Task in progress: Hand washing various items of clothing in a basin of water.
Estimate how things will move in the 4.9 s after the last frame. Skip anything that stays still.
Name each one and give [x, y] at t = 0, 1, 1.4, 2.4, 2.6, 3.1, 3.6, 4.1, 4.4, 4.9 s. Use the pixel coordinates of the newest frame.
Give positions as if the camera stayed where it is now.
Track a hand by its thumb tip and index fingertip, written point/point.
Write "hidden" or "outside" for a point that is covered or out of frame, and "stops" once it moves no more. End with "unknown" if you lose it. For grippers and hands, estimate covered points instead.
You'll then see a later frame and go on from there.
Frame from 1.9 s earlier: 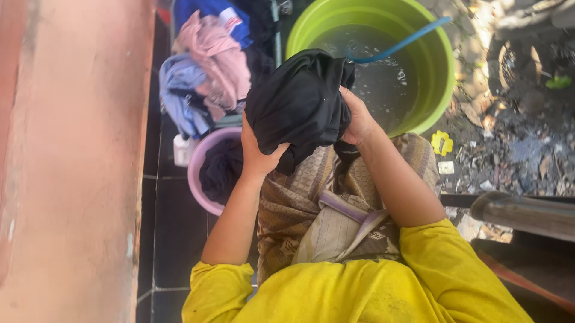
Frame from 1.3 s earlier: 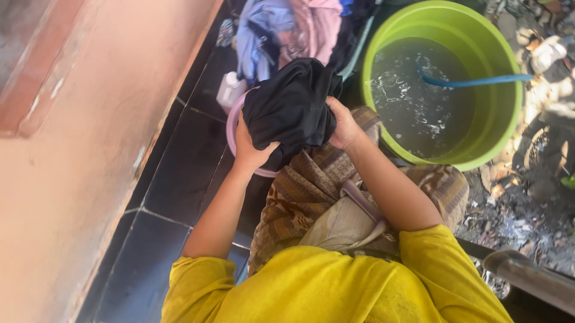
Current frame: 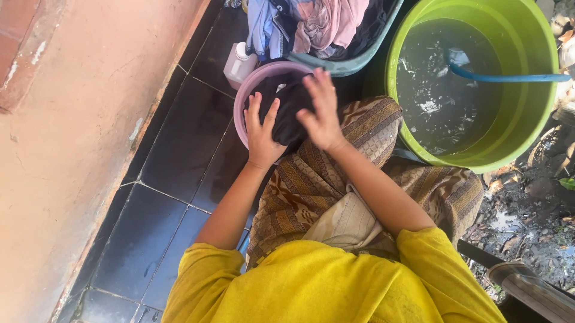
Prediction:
black garment: [287, 109] [279, 107] [278, 111] [266, 119] [266, 119] [266, 119] [266, 119] [266, 119] [266, 119] hidden
left hand: [293, 131]/[276, 99] [278, 139]/[271, 101] [272, 138]/[271, 104] [302, 150]/[288, 104] [318, 149]/[304, 103] [385, 133]/[389, 85] [450, 85]/[466, 35] [458, 51]/[467, 11] [454, 37]/[459, 5] [451, 20]/outside
right hand: [299, 112]/[308, 77] [284, 122]/[279, 95] [284, 124]/[278, 97] [298, 143]/[303, 105] [325, 138]/[335, 100] [398, 117]/[419, 83] [471, 66]/[497, 35] [475, 37]/[494, 10] [465, 24]/[483, 1] [458, 20]/[472, 1]

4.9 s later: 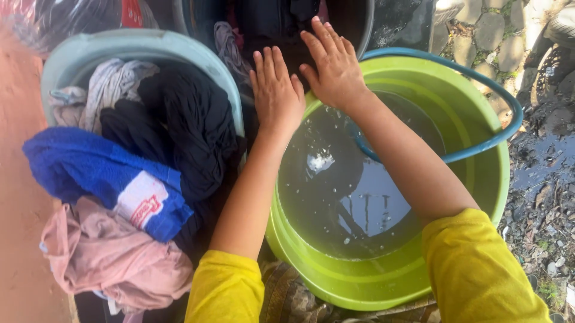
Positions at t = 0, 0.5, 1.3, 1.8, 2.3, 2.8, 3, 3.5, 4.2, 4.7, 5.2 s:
left hand: [293, 75]/[273, 47] [290, 63]/[267, 34] [296, 87]/[274, 53] [315, 106]/[294, 60] [315, 97]/[294, 62] [312, 95]/[295, 86] [308, 96]/[293, 89] [296, 98]/[297, 102] [307, 125]/[292, 92] [325, 199]/[309, 162] [330, 237]/[323, 196]
right hand: [303, 68]/[305, 31] [293, 48]/[297, 11] [299, 87]/[291, 36] [311, 79]/[287, 42] [297, 66]/[296, 61] [300, 70]/[295, 65] [300, 75]/[291, 63] [294, 57]/[294, 57] [318, 121]/[307, 89] [350, 218]/[343, 179] [392, 229]/[369, 200]

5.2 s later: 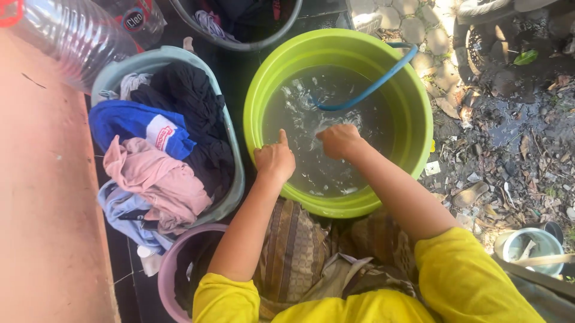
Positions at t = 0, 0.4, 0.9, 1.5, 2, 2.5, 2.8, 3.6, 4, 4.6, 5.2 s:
dark gray bucket: [237, 18] [237, 18] [237, 18] [252, 61] [247, 62] [246, 57] [246, 55] [259, 59] [286, 62] [284, 37] [283, 16]
bundle of mixed wet clothes: [238, 16] [243, 26] [248, 39] [254, 52] [252, 58] [251, 53] [249, 52] [254, 57] [270, 60] [269, 38] [273, 18]
left hand: [289, 152]/[280, 129] [295, 157]/[283, 135] [307, 147]/[283, 124] [272, 121]/[247, 109] [268, 93]/[245, 88] [277, 74]/[263, 78] [274, 77]/[272, 80] [298, 98]/[267, 92] [324, 118]/[315, 109] [304, 99]/[295, 88] [298, 67]/[290, 55]
right hand: [333, 146]/[317, 135] [327, 153]/[319, 131] [320, 148]/[323, 115] [310, 75]/[323, 58] [301, 76]/[306, 60] [308, 64]/[306, 56] [305, 68]/[306, 57] [323, 78]/[329, 58] [343, 103]/[342, 84] [328, 89]/[334, 77] [326, 59]/[334, 42]

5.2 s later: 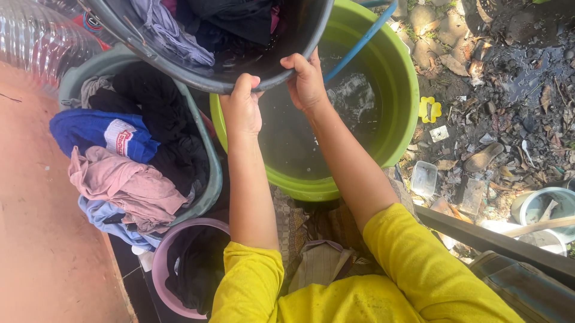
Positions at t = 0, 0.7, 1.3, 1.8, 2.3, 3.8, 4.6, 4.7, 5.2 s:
dark gray bucket: [208, 31] [222, 26] [230, 43] [250, 52] [264, 44] [265, 51] [266, 45] stops
bundle of mixed wet clothes: [211, 25] [222, 15] [228, 25] [254, 49] [286, 82] [273, 98] [263, 95] [263, 93] [273, 99]
red garment with straps: hidden hidden hidden hidden [272, 80] [268, 104] [267, 114] [268, 113] [287, 108]
brownish mauve garment: hidden hidden hidden hidden [260, 106] [243, 118] [239, 123] [235, 126] [280, 127]
left hand: [253, 79]/[242, 65] [255, 86]/[244, 67] [254, 94]/[241, 80] [257, 97]/[253, 95] [254, 95]/[268, 86] [267, 112]/[263, 111] [256, 117]/[250, 110] [244, 118]/[243, 113] [272, 102]/[258, 91]
right hand: [286, 61]/[294, 37] [285, 69]/[294, 45] [281, 73]/[283, 60] [283, 82]/[283, 69] [289, 85]/[292, 70] [312, 74]/[311, 66] [319, 69]/[310, 66] [322, 66]/[302, 69] [311, 80]/[310, 72]

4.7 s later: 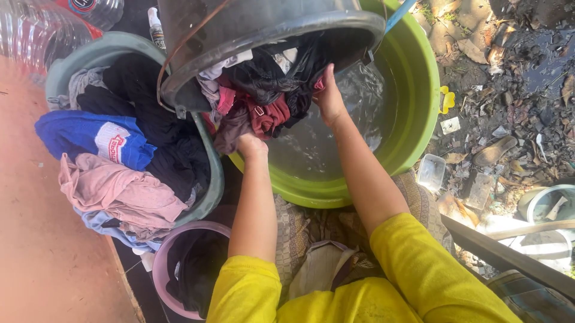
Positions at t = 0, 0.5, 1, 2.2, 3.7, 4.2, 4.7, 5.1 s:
dark gray bucket: [268, 40] [268, 45] [280, 43] hidden hidden hidden hidden hidden
bundle of mixed wet clothes: [262, 94] [273, 103] [299, 104] [298, 72] [315, 146] [327, 128] [331, 107] [319, 97]
red garment with straps: [268, 114] [288, 112] hidden hidden [281, 130] [281, 130] [281, 130] [294, 146]
brownish mauve garment: [232, 130] [281, 135] [284, 132] hidden hidden hidden hidden hidden
left hand: [242, 119]/[241, 113] [271, 109]/[256, 94] [273, 105]/[262, 93] [269, 105]/[246, 99] [314, 169]/[317, 155] [326, 174]/[304, 139] [320, 161]/[301, 121] [315, 159]/[303, 130]
right hand: [328, 66]/[305, 68] [316, 82]/[314, 72] [307, 85]/[302, 84] [297, 96]/[309, 66] [332, 170]/[344, 163] [324, 177]/[326, 132] [322, 158]/[321, 121] [321, 154]/[325, 138]

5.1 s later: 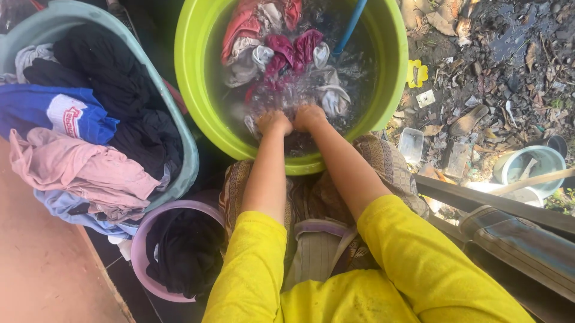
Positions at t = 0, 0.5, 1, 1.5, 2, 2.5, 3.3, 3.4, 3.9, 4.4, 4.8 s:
bundle of mixed wet clothes: [284, 58] [288, 65] [276, 72] stops
red garment with straps: [262, 101] [281, 115] [311, 137] [315, 117] [313, 155] stops
brownish mauve garment: hidden hidden hidden [262, 108] [283, 95] [278, 101] [279, 107] [280, 110] [268, 104] [280, 103] [280, 102]
left hand: [287, 123]/[274, 97] [284, 115]/[287, 114] [285, 94]/[279, 69] [303, 134]/[288, 104] [287, 101]/[281, 93] [278, 99]/[271, 92] [249, 96]/[254, 85] [245, 96]/[251, 89] [230, 93]/[239, 84] [256, 90]/[274, 96] [248, 103]/[266, 107]
right hand: [293, 120]/[297, 107] [298, 115]/[300, 114] [299, 94]/[292, 82] [321, 58]/[320, 56] [300, 124]/[294, 97] [296, 107]/[292, 85] [286, 93]/[297, 84] [291, 93]/[304, 61] [293, 85]/[294, 81] [250, 147]/[260, 142] [254, 131]/[264, 135]

